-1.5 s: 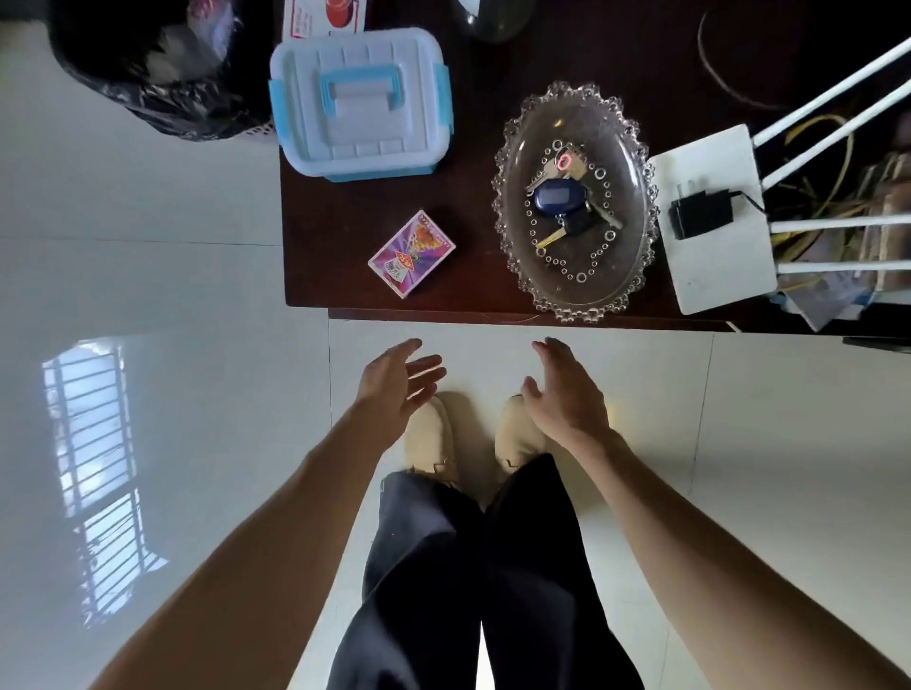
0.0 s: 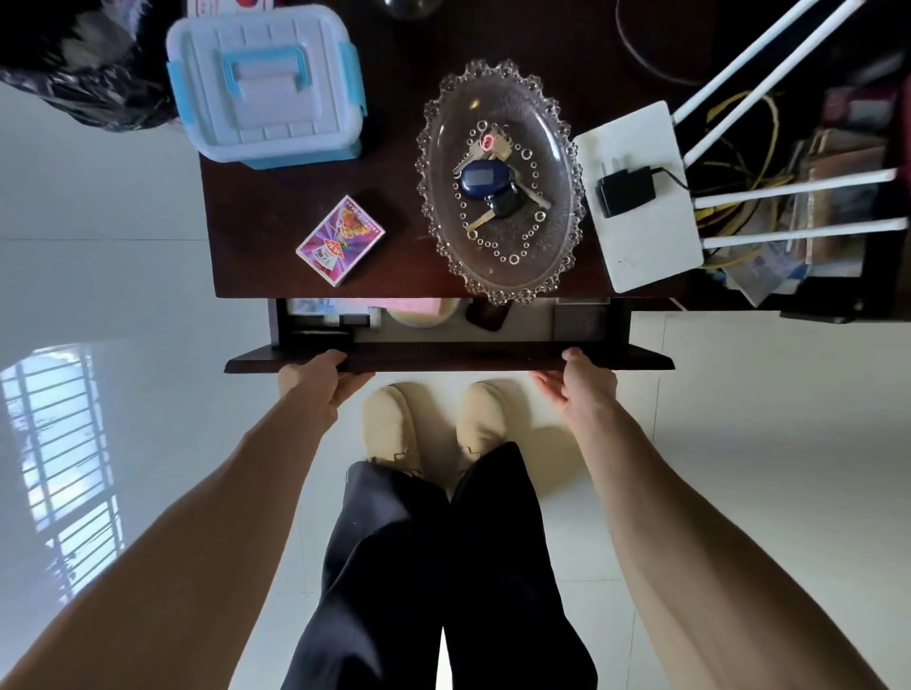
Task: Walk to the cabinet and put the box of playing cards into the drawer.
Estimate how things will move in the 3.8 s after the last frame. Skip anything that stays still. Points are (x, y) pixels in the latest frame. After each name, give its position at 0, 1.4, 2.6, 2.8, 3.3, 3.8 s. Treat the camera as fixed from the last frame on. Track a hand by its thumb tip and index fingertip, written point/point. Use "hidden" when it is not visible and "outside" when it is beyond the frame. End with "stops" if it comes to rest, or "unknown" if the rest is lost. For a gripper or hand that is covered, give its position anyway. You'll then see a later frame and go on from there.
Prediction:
pink and purple playing card box: (340, 240) (313, 240) (575, 357) (577, 356) (581, 348) (581, 348)
dark wooden drawer: (450, 341) (412, 371) (459, 369) (460, 368) (455, 367) (453, 351)
left hand: (347, 361)/(339, 364) (320, 415)/(321, 418) (330, 409)/(339, 414) (331, 408)/(340, 414) (329, 414)/(339, 418) (326, 388)/(338, 392)
right hand: (559, 355)/(554, 366) (309, 278)/(329, 219) (559, 366)/(591, 355) (563, 367)/(583, 362) (566, 415)/(560, 418) (560, 390)/(557, 390)

